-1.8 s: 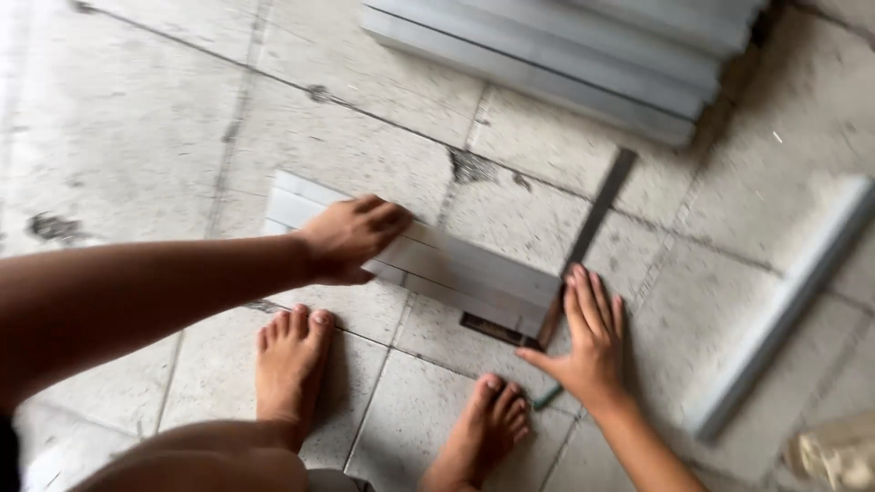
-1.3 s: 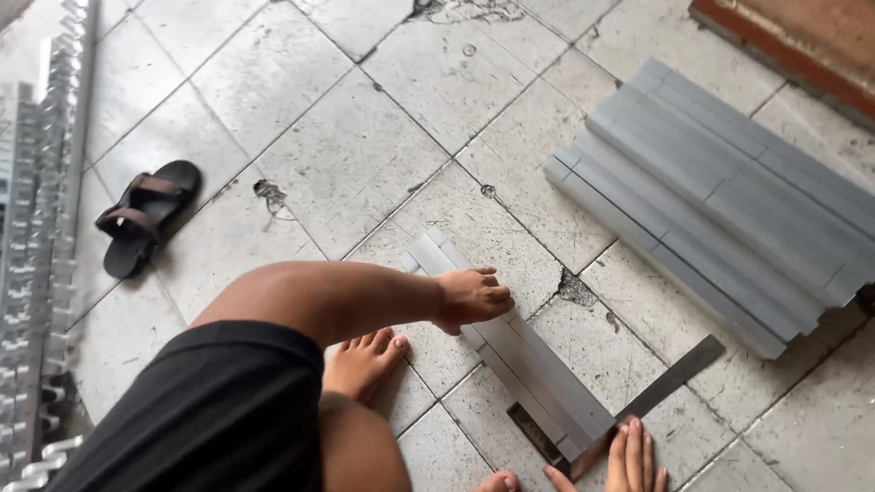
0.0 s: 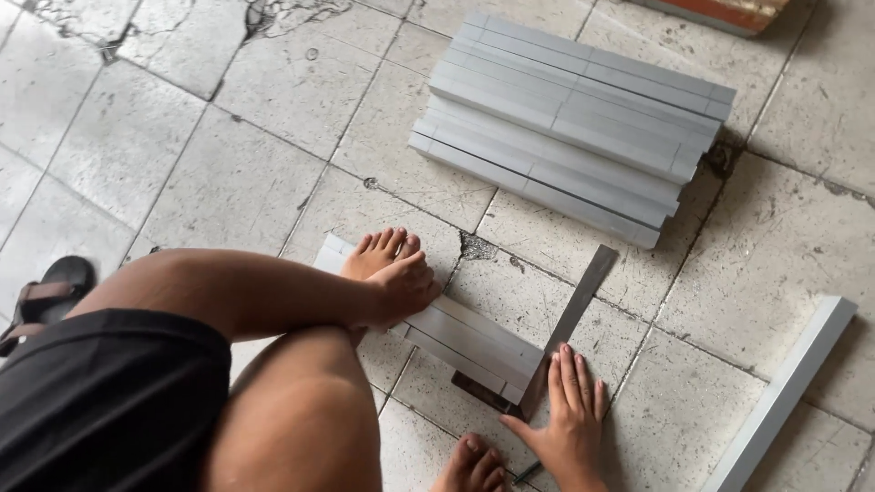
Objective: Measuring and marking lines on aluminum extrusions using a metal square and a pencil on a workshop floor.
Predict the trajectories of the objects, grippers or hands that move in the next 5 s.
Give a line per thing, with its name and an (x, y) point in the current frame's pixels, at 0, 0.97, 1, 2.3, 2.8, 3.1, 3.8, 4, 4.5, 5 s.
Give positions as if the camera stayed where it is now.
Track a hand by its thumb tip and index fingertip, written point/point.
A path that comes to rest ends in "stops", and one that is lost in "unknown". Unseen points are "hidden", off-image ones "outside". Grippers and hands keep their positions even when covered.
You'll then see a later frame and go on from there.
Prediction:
metal try square: (562, 329) (580, 324) (582, 325) (522, 329) (534, 339) (530, 344) stops
bundle of short aluminum extrusions: (427, 317) (455, 333) stops
left hand: (432, 281)/(413, 246) (449, 287)/(479, 258) (457, 285)/(487, 256) (487, 376)/(558, 318) (484, 388)/(566, 322) (491, 397)/(565, 321) (489, 394)/(572, 324) (489, 391)/(572, 323) (488, 389)/(572, 325) (509, 389)/(569, 325)
right hand: (499, 419)/(554, 359) (519, 401)/(572, 381) (517, 398)/(575, 379) (479, 400)/(483, 401) (492, 404)/(492, 399) (489, 400)/(487, 390) stops

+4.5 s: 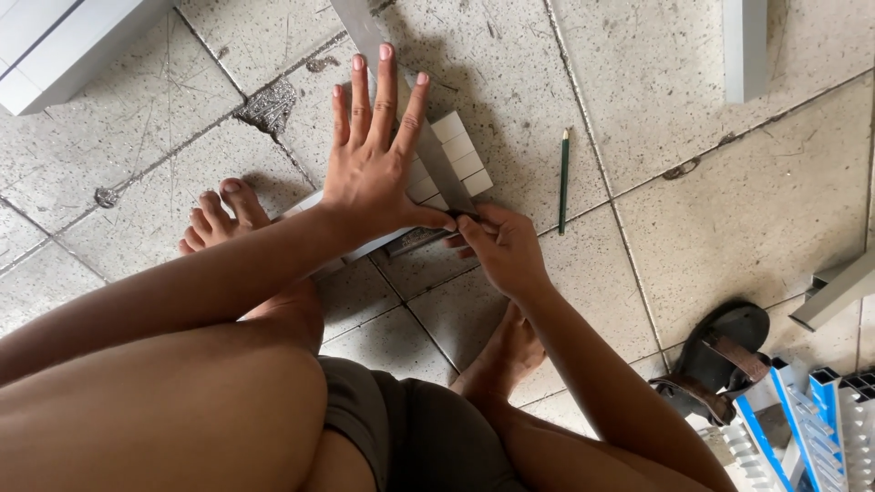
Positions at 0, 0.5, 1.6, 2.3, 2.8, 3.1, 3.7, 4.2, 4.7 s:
metal try square: (427, 144) (427, 144) (415, 134) (411, 131) stops
green pencil: (563, 182) (563, 182) (561, 195) (512, 142) (498, 148) (512, 187) (561, 154) (506, 143) (504, 149)
left hand: (449, 222)/(424, 76) (461, 201)/(423, 80) (455, 204)/(398, 66) (453, 199)/(396, 65) (450, 194)/(397, 65) (454, 199)/(396, 66) (451, 194)/(395, 61) stops
right hand: (461, 225)/(453, 219) (459, 225)/(452, 217) (564, 195)/(544, 182) (490, 147)/(474, 128) (478, 154)/(464, 138) (502, 186)/(500, 204) (568, 135)/(534, 150) (502, 150)/(482, 132) (499, 155)/(478, 136)

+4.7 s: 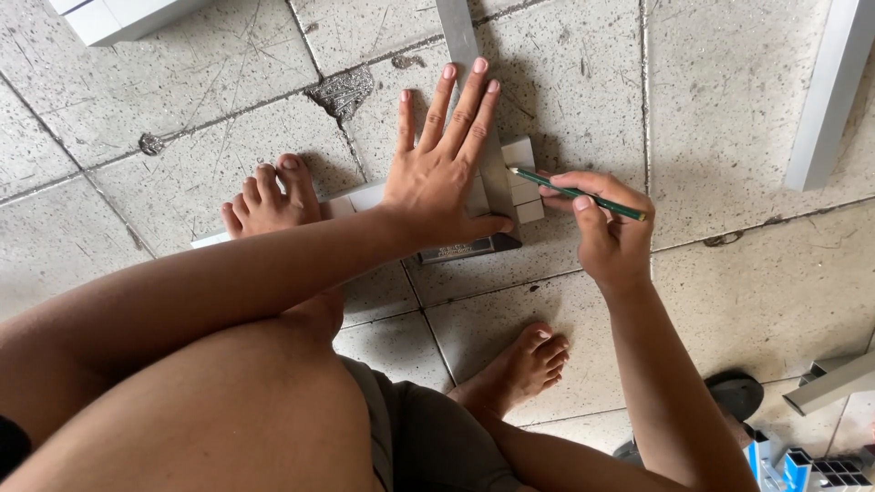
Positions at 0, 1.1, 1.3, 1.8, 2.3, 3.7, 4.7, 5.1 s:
metal try square: (489, 153) (490, 156) (490, 155) (491, 155) (490, 155) (488, 168) (463, 140) (419, 163)
green pencil: (578, 194) (587, 246) (582, 227) (562, 206) (593, 243) (567, 205) (546, 182) (448, 122)
bundle of short aluminum extrusions: (366, 200) (366, 200) (366, 200) (366, 200) (366, 200) (366, 200) (415, 218) (370, 254)
left hand: (509, 227)/(492, 84) (506, 226)/(491, 86) (506, 227)/(492, 87) (506, 227)/(492, 87) (507, 228)/(491, 88) (430, 285)/(415, 155) (405, 255)/(389, 197) (390, 274)/(370, 202)
right hand: (575, 200)/(559, 178) (577, 245)/(562, 247) (565, 225)/(554, 216) (555, 212)/(538, 189) (565, 238)/(549, 234) (536, 244)/(543, 231) (501, 228)/(524, 228) (436, 176)/(449, 163)

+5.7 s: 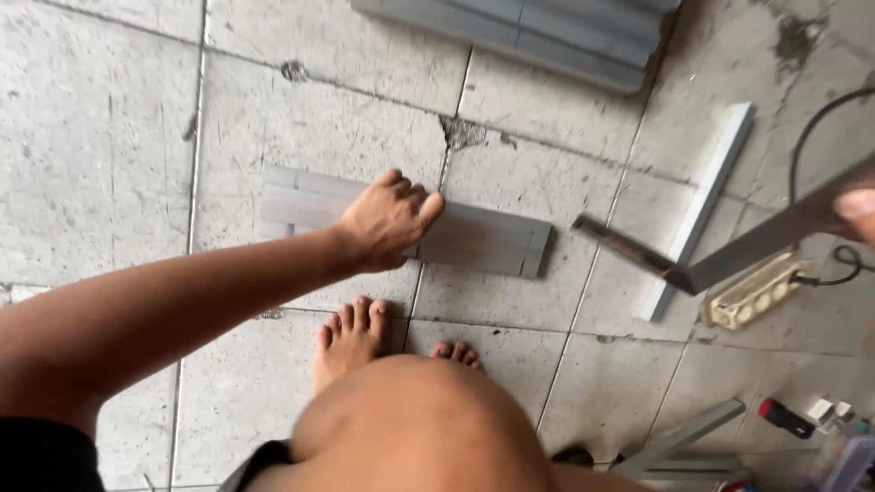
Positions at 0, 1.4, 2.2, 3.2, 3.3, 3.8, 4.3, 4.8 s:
metal try square: (759, 243) (518, 191) (451, 183) (426, 197) (427, 197) stops
green pencil: hidden (538, 183) (486, 162) (496, 234) (495, 234) (488, 241) stops
bundle of short aluminum extrusions: (407, 223) (433, 241) stops
left hand: (397, 247)/(421, 206) (358, 230)/(390, 198) (419, 282)/(417, 193) (417, 297)/(427, 170) (417, 295)/(425, 169) (422, 296)/(433, 172) (421, 292)/(432, 170) (420, 289)/(433, 172)
right hand: (795, 253)/(836, 218) (521, 220)/(535, 201) (502, 184)/(482, 186) (478, 230)/(475, 219) (478, 230)/(475, 219) (470, 237)/(467, 226) stops

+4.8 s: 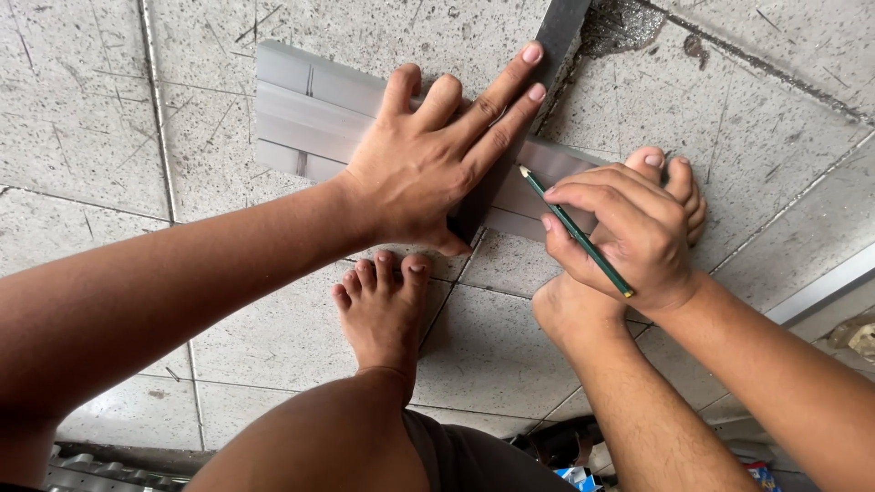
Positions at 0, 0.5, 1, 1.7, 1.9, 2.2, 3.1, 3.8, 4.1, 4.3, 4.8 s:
metal try square: (522, 126) (522, 128) (521, 129) (511, 140) (490, 114) (337, 160) (88, 203) (81, 178) (84, 179) (89, 178) (82, 175)
green pencil: (577, 231) (575, 228) (574, 228) (555, 303) (577, 306) (583, 307) (342, 265) (308, 243) stops
left hand: (461, 253)/(538, 84) (463, 255)/(543, 84) (466, 254)/(544, 85) (465, 266)/(535, 91) (446, 269)/(509, 99) (393, 281)/(409, 119) (281, 269)/(266, 130) (280, 269)/(232, 110) (280, 269)/(232, 113) (280, 267)/(236, 112) (279, 261)/(231, 107)
right hand: (554, 214)/(553, 200) (556, 215)/(543, 205) (555, 214)/(543, 204) (528, 293)/(522, 276) (548, 293)/(537, 272) (547, 291)/(535, 272) (321, 261)/(305, 234) (295, 233)/(270, 214) (293, 231)/(268, 212) (299, 229)/(273, 212) (293, 226)/(261, 211)

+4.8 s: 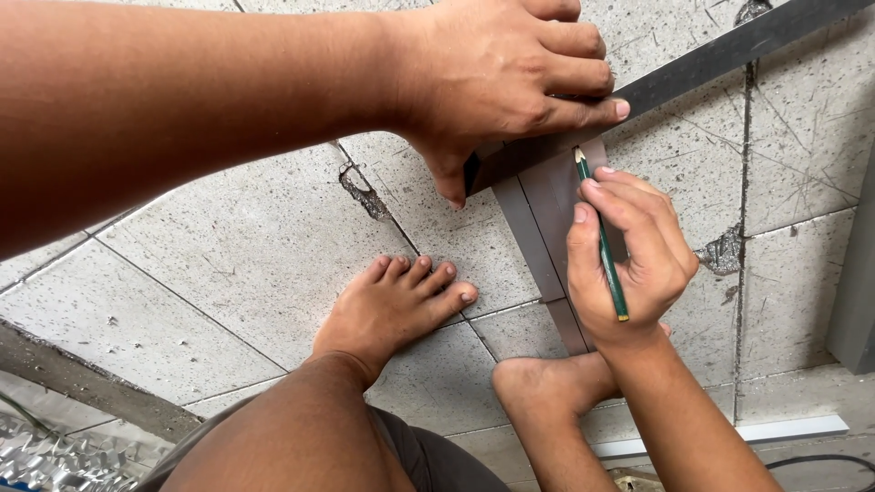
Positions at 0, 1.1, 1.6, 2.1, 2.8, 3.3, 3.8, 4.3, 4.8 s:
metal try square: (654, 89) (651, 71) (661, 62) (780, 168) outside stops
green pencil: (602, 234) (587, 230) (600, 314) outside (680, 470) (659, 466) outside outside outside
bundle of short aluminum extrusions: (551, 232) (551, 232) (551, 232) (551, 232) (565, 258) (551, 257) (560, 271) (815, 239) (788, 204)
left hand: (441, 205)/(625, 105) (440, 200)/(624, 90) (446, 197)/(637, 65) unknown
right hand: (583, 211)/(587, 186) (555, 213)/(551, 191) (578, 295)/(571, 273) outside/(778, 466) (656, 438)/(673, 448) (639, 436)/(650, 446) (677, 466)/(688, 474) outside outside

